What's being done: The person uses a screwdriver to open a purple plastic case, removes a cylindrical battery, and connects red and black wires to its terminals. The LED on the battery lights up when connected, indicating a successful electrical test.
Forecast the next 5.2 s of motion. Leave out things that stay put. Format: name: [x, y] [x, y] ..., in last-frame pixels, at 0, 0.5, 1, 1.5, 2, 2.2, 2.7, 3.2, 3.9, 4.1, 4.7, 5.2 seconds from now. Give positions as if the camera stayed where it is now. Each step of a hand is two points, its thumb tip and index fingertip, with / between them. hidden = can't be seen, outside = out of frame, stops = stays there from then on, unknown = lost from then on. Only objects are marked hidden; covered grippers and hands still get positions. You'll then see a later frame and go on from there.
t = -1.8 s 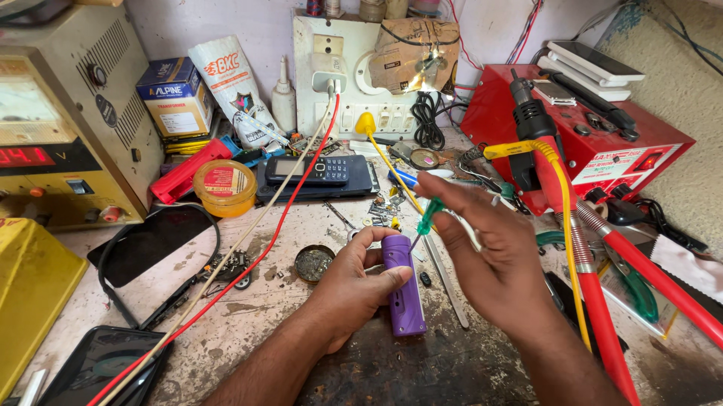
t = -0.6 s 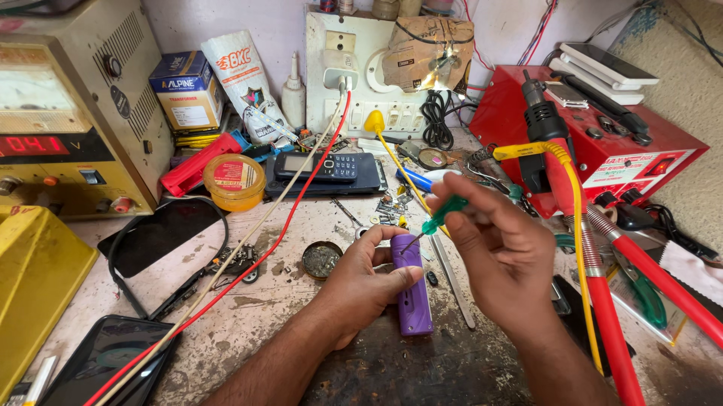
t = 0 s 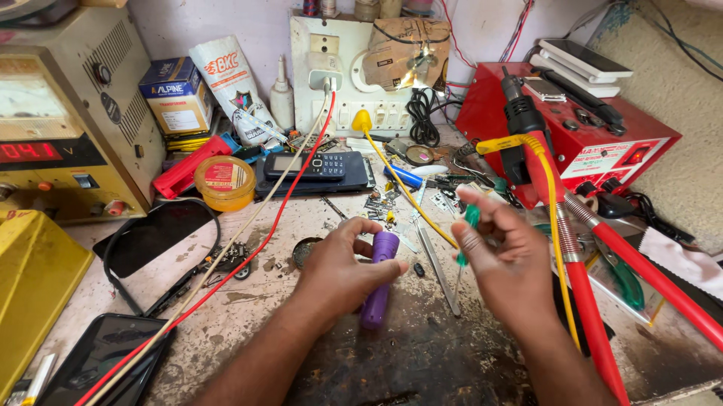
purple plastic case (battery-holding half): [380, 280] [389, 273] [382, 257] [343, 237] [351, 248] [365, 249] [382, 244] [392, 244] [315, 200] [282, 200] [297, 203] [298, 203]
purple plastic case cover half: [382, 280] [392, 270] [385, 255] [345, 238] [353, 248] [370, 250] [386, 244] [397, 244] [317, 200] [284, 199] [300, 202] [302, 203]
green-handled screwdriver: [468, 230] [477, 241] [452, 286] [398, 254] [396, 274] [445, 238] [437, 253] [425, 251] [403, 251] [340, 299] [420, 240] [390, 258]
left hand: [405, 267]/[377, 233] [412, 287]/[385, 237] [406, 258]/[386, 212] [356, 207]/[345, 190] [363, 216]/[358, 204] [364, 225]/[365, 201] [374, 235]/[382, 203] [317, 188]/[332, 185] [312, 183]/[312, 175] [272, 176]/[281, 175] [289, 180]/[299, 184] [290, 183]/[301, 186]
right hand: [455, 229]/[461, 195] [462, 250]/[460, 221] [424, 295]/[425, 268] [390, 260]/[393, 256] [378, 281]/[375, 268] [416, 235]/[411, 231] [390, 272]/[398, 213] [381, 258]/[393, 227] [368, 260]/[376, 248] [316, 310]/[323, 296] [395, 251]/[394, 239] [369, 269]/[370, 257]

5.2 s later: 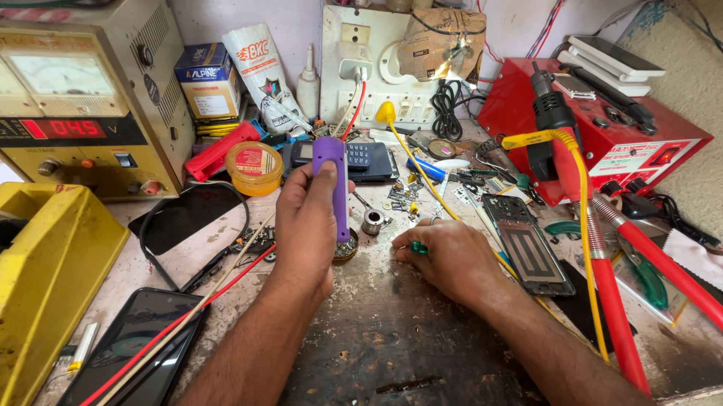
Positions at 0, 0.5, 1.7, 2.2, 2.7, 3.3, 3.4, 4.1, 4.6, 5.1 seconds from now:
purple plastic case (battery-holding half): [333, 188] [360, 206] [424, 263] [416, 272] [417, 273] [414, 266] [414, 265] [415, 263] [406, 256] [409, 256]
purple plastic case cover half: [337, 188] [365, 206] [437, 263] [429, 273] [434, 275] [436, 267] [437, 266] [438, 262] [439, 249] [509, 230]
green-handled screwdriver: [418, 247] [417, 239] hidden hidden hidden hidden hidden hidden [458, 233] [458, 233]
left hand: [327, 167]/[336, 172] [346, 188]/[369, 188] [427, 337]/[413, 209] [420, 331]/[425, 228] [420, 331]/[419, 224] [421, 323]/[414, 217] [421, 322]/[414, 217] [422, 322]/[410, 209] [409, 252]/[400, 207] [413, 252]/[396, 208]
right hand: [397, 257]/[397, 246] [396, 244]/[397, 233] [440, 327]/[427, 209] [431, 335]/[421, 223] [433, 332]/[424, 223] [434, 325]/[428, 214] [437, 325]/[427, 214] [441, 325]/[429, 212] [429, 306]/[442, 189] [554, 214]/[503, 181]

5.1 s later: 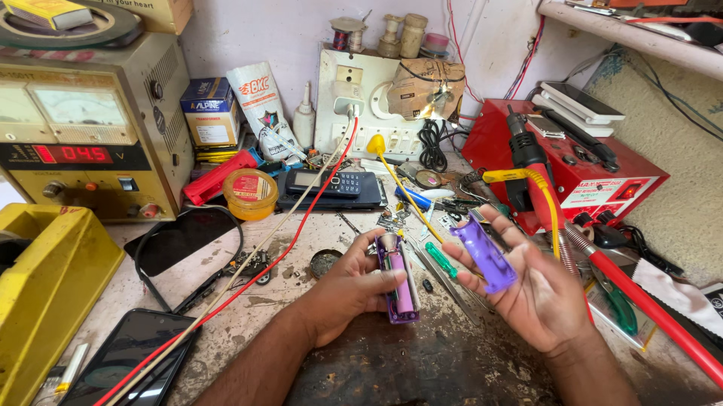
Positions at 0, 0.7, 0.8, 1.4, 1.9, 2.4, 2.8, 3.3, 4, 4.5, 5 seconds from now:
purple plastic case (battery-holding half): [396, 280] [395, 279] [395, 277] [401, 276] [398, 274] [404, 273] [390, 262] stops
purple plastic case cover half: [485, 255] [432, 240] [450, 240] stops
pink cylindrical battery with wired circuit board: [401, 283] [402, 285] [401, 284] [404, 285] [400, 283] [403, 283] [394, 269] [398, 266] [400, 277] [404, 274] [426, 277]
white plastic strip: hidden hidden hidden [420, 278] [441, 287] [432, 272] stops
left hand: [400, 275]/[385, 234] [402, 284]/[389, 229] [402, 282]/[388, 228] [405, 287]/[396, 220] [402, 283]/[390, 222] [405, 282]/[390, 218] [397, 266]/[370, 212] [410, 274]/[383, 214] [399, 252]/[386, 204] [400, 255]/[390, 210] [398, 250]/[395, 215]
right hand: [524, 241]/[481, 210] [445, 251]/[448, 247] [424, 267]/[420, 253] [418, 280]/[414, 255] [435, 290]/[438, 260] [416, 284]/[416, 260] [432, 288]/[423, 268] [406, 289]/[410, 266] [426, 267]/[426, 252] [420, 271]/[412, 245] [432, 269]/[420, 234]

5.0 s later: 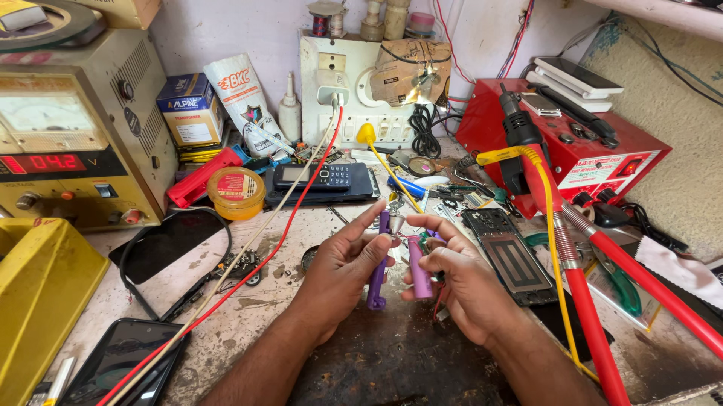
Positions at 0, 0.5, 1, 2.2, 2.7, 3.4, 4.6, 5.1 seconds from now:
purple plastic case (battery-holding half): [378, 262] [391, 271] [350, 243] [271, 284] stops
pink cylindrical battery with wired circuit board: [419, 268] [436, 271] [447, 264] [440, 255] [452, 250] [474, 246] [396, 240] [364, 208]
left hand: [387, 243]/[383, 205] [408, 269]/[401, 216] [367, 220]/[360, 190] [382, 264]/[374, 250] [381, 360]/[395, 317] [415, 360]/[415, 347] [401, 260]/[399, 229] [378, 232]/[377, 203]
right hand: [424, 260]/[411, 224] [416, 235]/[408, 229] [437, 218]/[428, 223] [444, 224]/[434, 204] [463, 220]/[455, 201] [492, 215]/[485, 194] [437, 236]/[431, 212] [416, 267]/[410, 259]

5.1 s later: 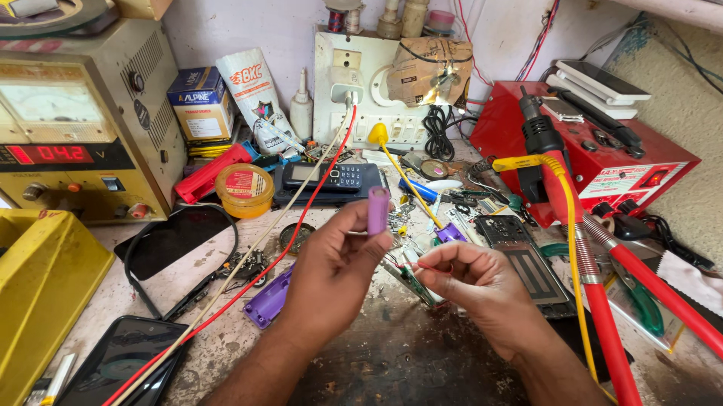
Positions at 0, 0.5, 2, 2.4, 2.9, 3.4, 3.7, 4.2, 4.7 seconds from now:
pink cylindrical battery with wired circuit board: [377, 212] [408, 260] [408, 261] [408, 262] [383, 249] [401, 268] [394, 263] [403, 254] [410, 258]
left hand: [391, 239]/[391, 208] [410, 282]/[419, 262] [413, 276]/[420, 246] [410, 275]/[414, 252] [382, 241]/[373, 218] [403, 259]/[397, 235] [398, 257]/[394, 236] [410, 265]/[405, 248] [408, 273]/[412, 255]
right hand: [427, 275]/[422, 266] [450, 255]/[439, 236] [431, 263]/[427, 254] [444, 252]/[436, 237] [455, 250]/[444, 217] [450, 249]/[441, 214] [449, 254]/[448, 225] [446, 270]/[449, 249] [445, 278]/[448, 267]

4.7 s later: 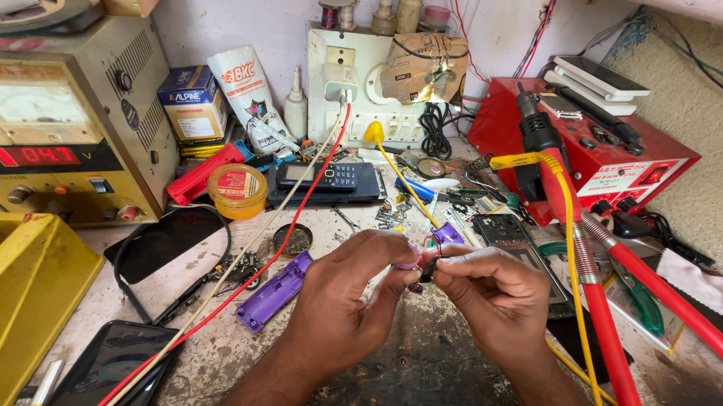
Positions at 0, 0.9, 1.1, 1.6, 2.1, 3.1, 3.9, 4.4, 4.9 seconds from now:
pink cylindrical battery with wired circuit board: [407, 259] [411, 262] [412, 261] [414, 262] [415, 263] [403, 287] [368, 269] [374, 268] [368, 261]
red charging cable: [286, 240] [286, 240] [286, 240] [286, 240] [286, 240] [286, 240] [271, 257] [273, 261] [279, 250]
beige charging cable: [259, 235] [259, 235] [259, 235] [259, 235] [259, 235] [259, 235] [247, 242] [256, 235] [258, 262]
left hand: [404, 275]/[408, 257] [404, 281]/[411, 264] [406, 281]/[413, 262] [402, 281]/[412, 262] [404, 282]/[414, 262] [416, 284]/[404, 268] [383, 253]/[367, 243] [382, 251]/[366, 241] [379, 245]/[365, 234]
right hand: [443, 279]/[445, 268] [441, 279]/[442, 252] [438, 278]/[439, 255] [435, 282]/[434, 254] [436, 281]/[436, 255] [428, 269]/[429, 248] [177, 340]/[176, 343] [175, 333]/[187, 333] [364, 196]/[347, 178]

